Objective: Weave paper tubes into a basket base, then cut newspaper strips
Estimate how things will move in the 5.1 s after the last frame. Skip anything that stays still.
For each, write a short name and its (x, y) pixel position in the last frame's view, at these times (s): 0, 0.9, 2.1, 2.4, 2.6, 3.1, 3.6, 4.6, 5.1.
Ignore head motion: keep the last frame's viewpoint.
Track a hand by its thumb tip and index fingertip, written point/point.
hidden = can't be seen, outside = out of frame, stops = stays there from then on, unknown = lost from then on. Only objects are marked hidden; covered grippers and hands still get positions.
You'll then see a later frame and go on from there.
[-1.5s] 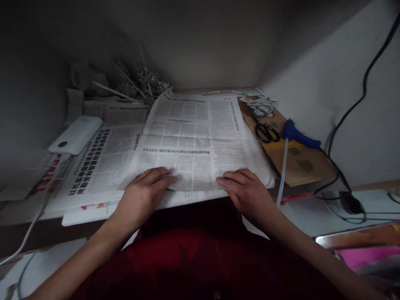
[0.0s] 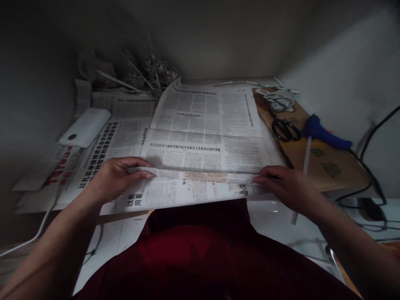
left hand: (154, 173)/(152, 171) (155, 167)/(148, 165) stops

